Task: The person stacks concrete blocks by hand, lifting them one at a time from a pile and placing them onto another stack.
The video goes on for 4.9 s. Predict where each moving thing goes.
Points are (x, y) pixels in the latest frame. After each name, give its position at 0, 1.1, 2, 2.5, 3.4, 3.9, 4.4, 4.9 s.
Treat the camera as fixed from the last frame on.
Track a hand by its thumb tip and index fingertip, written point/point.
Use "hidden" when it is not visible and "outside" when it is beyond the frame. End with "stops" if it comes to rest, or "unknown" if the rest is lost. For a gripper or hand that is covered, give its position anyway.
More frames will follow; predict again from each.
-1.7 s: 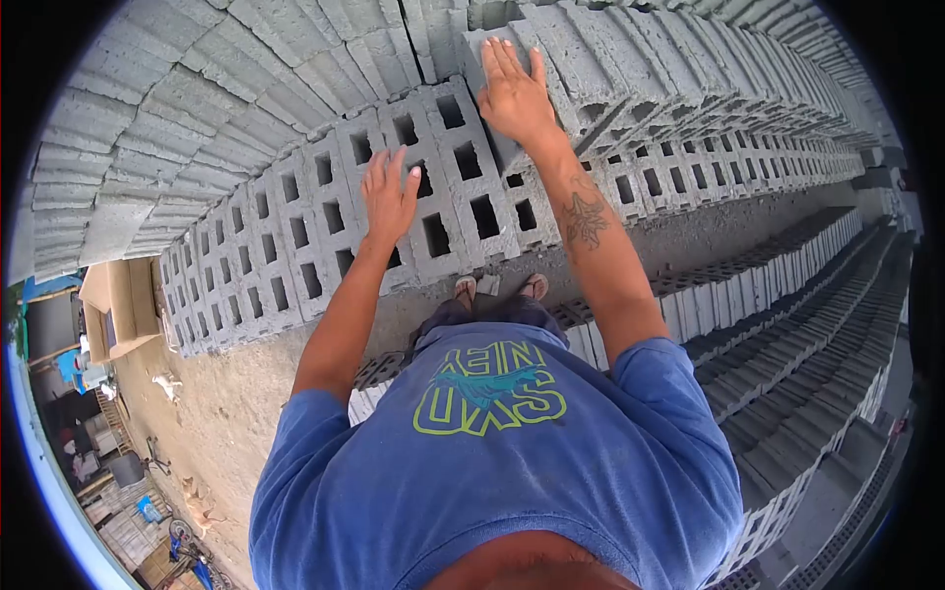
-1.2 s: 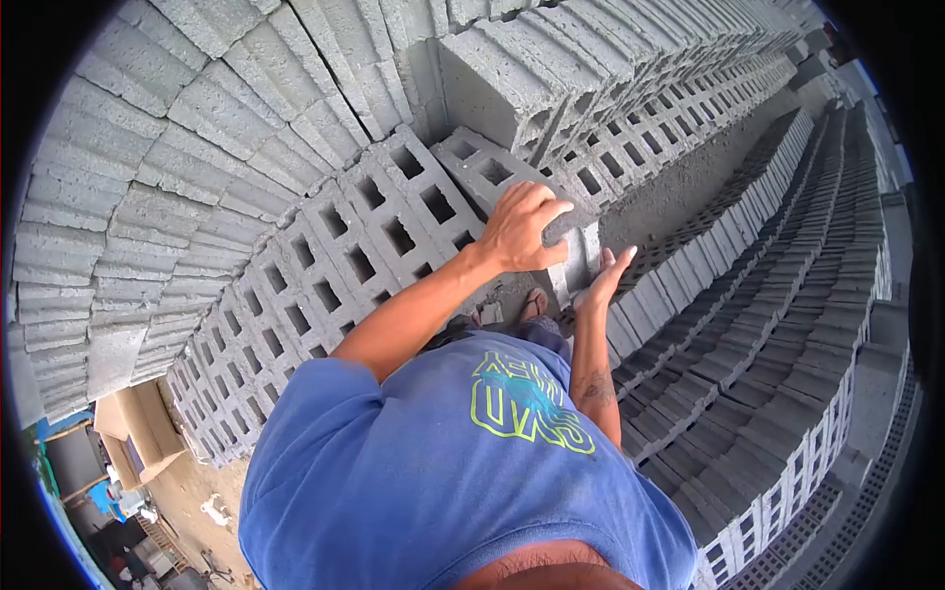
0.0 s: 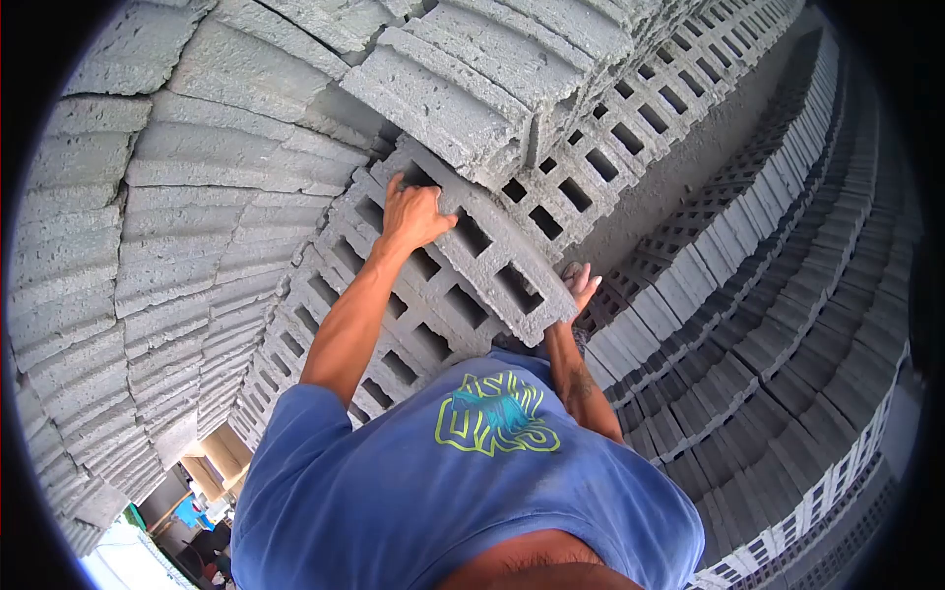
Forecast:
gray hollow concrete block: (475, 239) (461, 220) stops
gray hollow concrete block: (421, 121) (428, 124) (551, 238) (498, 186) (503, 177) stops
gray hollow concrete block: (458, 81) (458, 81) (458, 81) (458, 81) (485, 76) (603, 161) (615, 198) (566, 185)
left hand: (453, 218)/(437, 205) (383, 106)/(329, 97) (541, 219)/(516, 190) (484, 166)/(466, 155) (437, 237)/(419, 215) (463, 197)/(448, 176) (592, 170)/(566, 156) (558, 151)/(538, 141)
right hand: (598, 282)/(581, 263) (471, 143)/(482, 154) (640, 292)/(612, 276) (592, 240)/(572, 234) (548, 89)/(539, 97) (695, 241)/(659, 221) (699, 268)/(667, 251) (655, 246)/(627, 232)

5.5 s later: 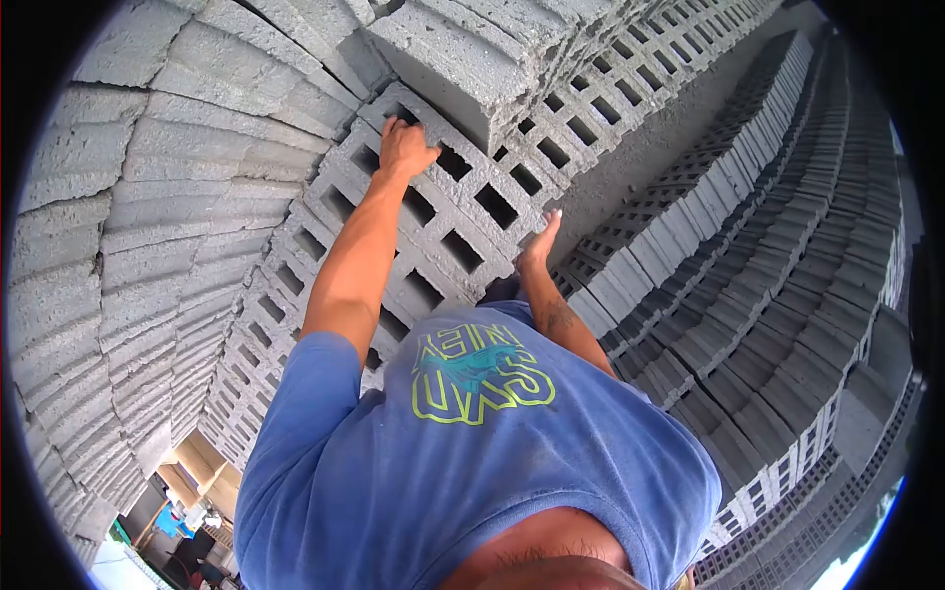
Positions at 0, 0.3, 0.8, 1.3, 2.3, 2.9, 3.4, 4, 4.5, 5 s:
gray hollow concrete block: (440, 71) (440, 71) (440, 71) (444, 79) (492, 95) (550, 190) (491, 146) (493, 127) stops
gray hollow concrete block: (475, 32) (475, 32) (475, 32) (475, 32) (475, 32) (475, 32) (475, 32) (475, 32) (509, 33) (584, 130)
left hand: (437, 148)/(419, 134) (441, 151)/(424, 136) (442, 153)/(423, 134) (442, 152)/(424, 135) (438, 149)/(425, 130) (527, 158)/(505, 148) (482, 121)/(463, 113) (437, 160)/(418, 135) (439, 167)/(422, 141) (476, 107)/(454, 85)
right hand: (556, 214)/(537, 213) (518, 222)/(535, 209) (517, 220)/(529, 198) (491, 70)/(493, 86) (543, 133)/(537, 128) (632, 247)/(606, 232) (591, 193)/(566, 184) (588, 63)/(568, 79) (534, 30)/(533, 43) (686, 171)/(636, 162)

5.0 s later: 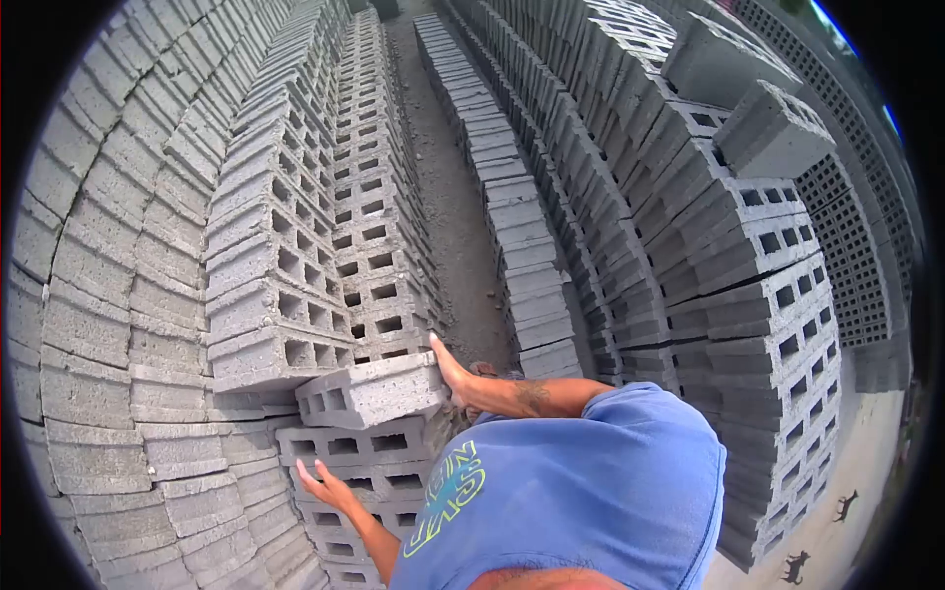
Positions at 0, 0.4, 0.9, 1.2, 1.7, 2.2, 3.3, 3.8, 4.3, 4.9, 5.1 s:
gray hollow concrete block: (372, 392) (393, 394) (376, 405) (353, 404) (336, 403) (342, 394) stops
gray hollow concrete block: (273, 358) (273, 358) (273, 358) (273, 358) (273, 358) (273, 358) (372, 348) (388, 363) (332, 363) (324, 363) (324, 363)
gray hollow concrete block: (270, 310) (270, 310) (270, 310) (270, 310) (270, 310) (270, 310) (270, 310) (270, 310) (270, 310) (275, 322) (325, 300)
left hand: (318, 462)/(299, 460) (359, 403)/(339, 402) (339, 406)/(329, 413) (322, 403)/(310, 406) (300, 410)/(282, 406) (354, 468)/(325, 471) (325, 367)/(298, 367) (355, 362)/(344, 367) (319, 366)/(302, 366) (332, 413)/(311, 414) (326, 408)/(308, 409)
right hand: (430, 337)/(415, 362) (476, 353)/(451, 366) (454, 360)/(438, 368) (424, 357)/(424, 375) (379, 393)/(378, 368) (309, 361)/(316, 351) (463, 312)/(439, 322) (465, 314)/(446, 330) (435, 288)/(437, 301) (277, 321)/(288, 316) (361, 266)/(349, 284)

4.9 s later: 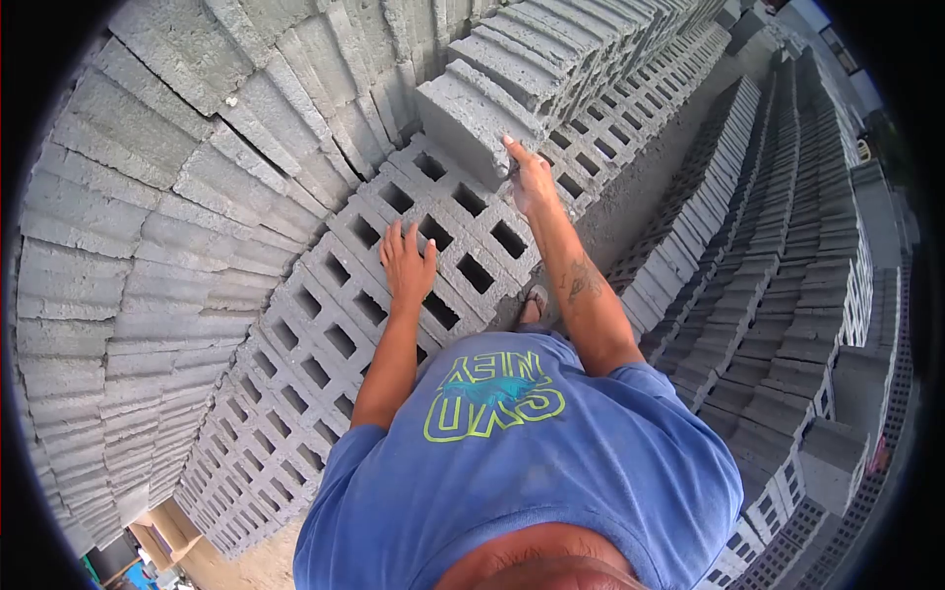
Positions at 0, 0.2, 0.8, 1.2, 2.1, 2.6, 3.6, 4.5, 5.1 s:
gray hollow concrete block: (475, 128) (532, 166) (541, 231) (490, 203) (498, 182) (486, 189) stops
gray hollow concrete block: (499, 77) (499, 77) (499, 77) (499, 77) (499, 77) (499, 77) (583, 184) (516, 164) (527, 169)
left hand: (431, 241)/(414, 221) (434, 233)/(418, 215) (536, 206)/(520, 194) (488, 166)/(471, 154) (493, 165)/(472, 148) (471, 220)/(446, 207) (568, 166)/(543, 156) (511, 140)/(497, 133) (523, 135)/(505, 126)
right hand: (503, 137)/(503, 142) (610, 194)/(575, 186) (617, 273)/(591, 265) (560, 241)/(539, 240) (572, 226)/(560, 231) (549, 79)/(526, 92) (646, 224)/(617, 219) (588, 217)/(568, 206) (588, 216)/(570, 209)

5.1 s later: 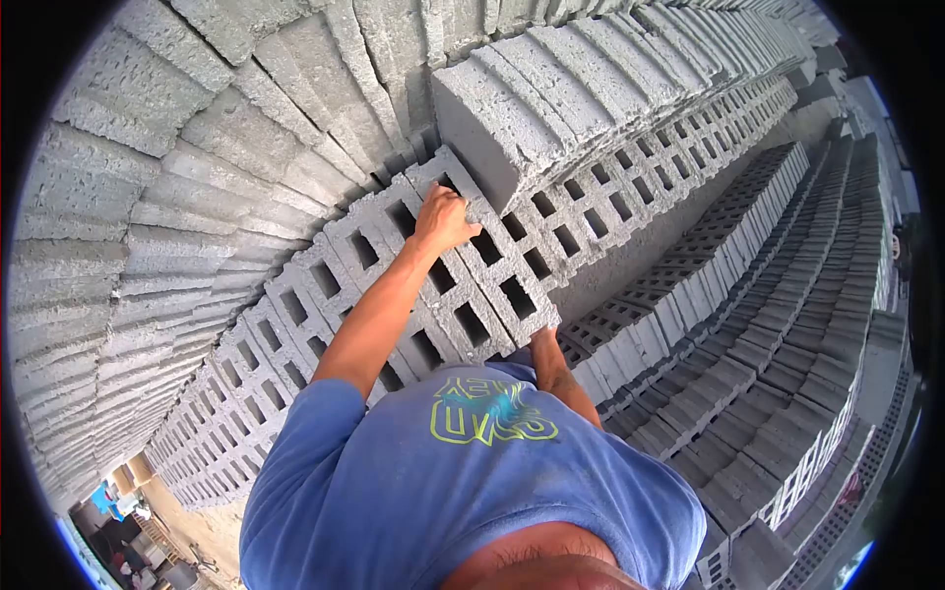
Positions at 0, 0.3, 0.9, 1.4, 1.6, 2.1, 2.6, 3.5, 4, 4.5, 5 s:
gray hollow concrete block: (487, 136) (487, 135) (557, 231) (550, 272) (545, 269) (497, 216) (515, 225) (526, 215) stops
left hand: (477, 225)/(461, 206) (445, 250)/(438, 233) (444, 255)/(438, 235) (556, 245)/(543, 220) (549, 242)/(538, 223) (503, 191)/(492, 171) (509, 202)/(501, 196) (411, 277)/(386, 262) (406, 286)/(380, 275) (471, 347)/(452, 330) (435, 335)/(412, 329)
right hand: (550, 298)/(533, 285) (557, 160)/(542, 166) (630, 299)/(599, 271) (614, 326)/(591, 310) (611, 323)/(587, 307) (570, 272)/(548, 267) (574, 276)/(561, 266) (590, 262)/(583, 255) (563, 273)/(572, 242) (562, 274)/(567, 239) (568, 277)/(567, 235)

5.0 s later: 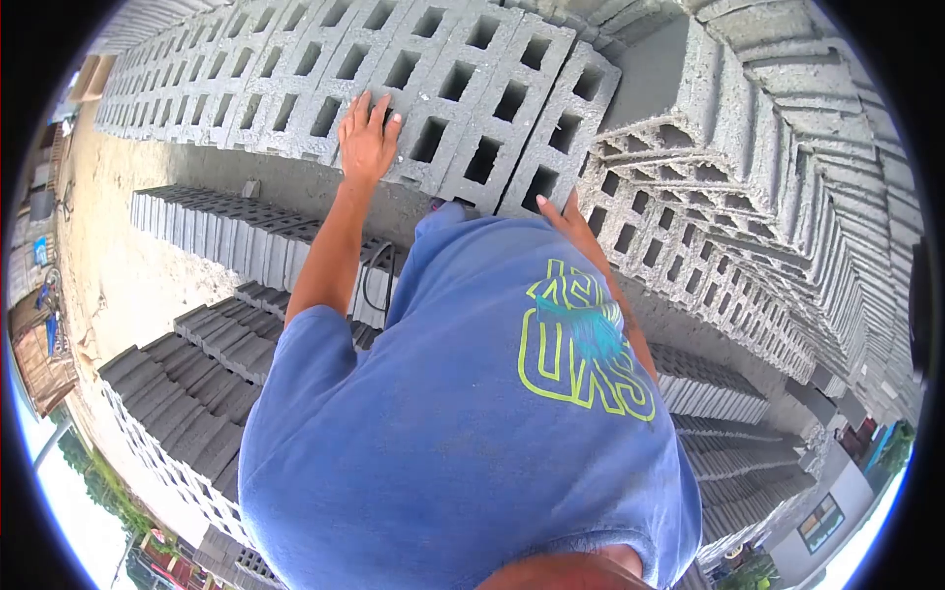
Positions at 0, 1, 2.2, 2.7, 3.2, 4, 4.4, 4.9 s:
gray hollow concrete block: (661, 96) (680, 79) (594, 202) (610, 159) stops
gray hollow concrete block: (709, 108) (709, 108) (709, 108) (709, 108) (710, 124) (637, 241) (617, 234) (628, 174)
left hand: (397, 120)/(388, 98) (711, 88)/(669, 43) (616, 167)/(614, 152) (623, 139)/(626, 122) (622, 96)/(621, 84) (667, 210)/(670, 181) (647, 215)/(644, 197) (655, 154)/(654, 142)
right hand: (540, 201)/(574, 186) (726, 220)/(716, 200) (580, 285)/(574, 256) (621, 252)/(598, 238) (744, 167)/(715, 158) (612, 327)/(611, 299) (587, 321)/(588, 299) (611, 260)/(600, 242)

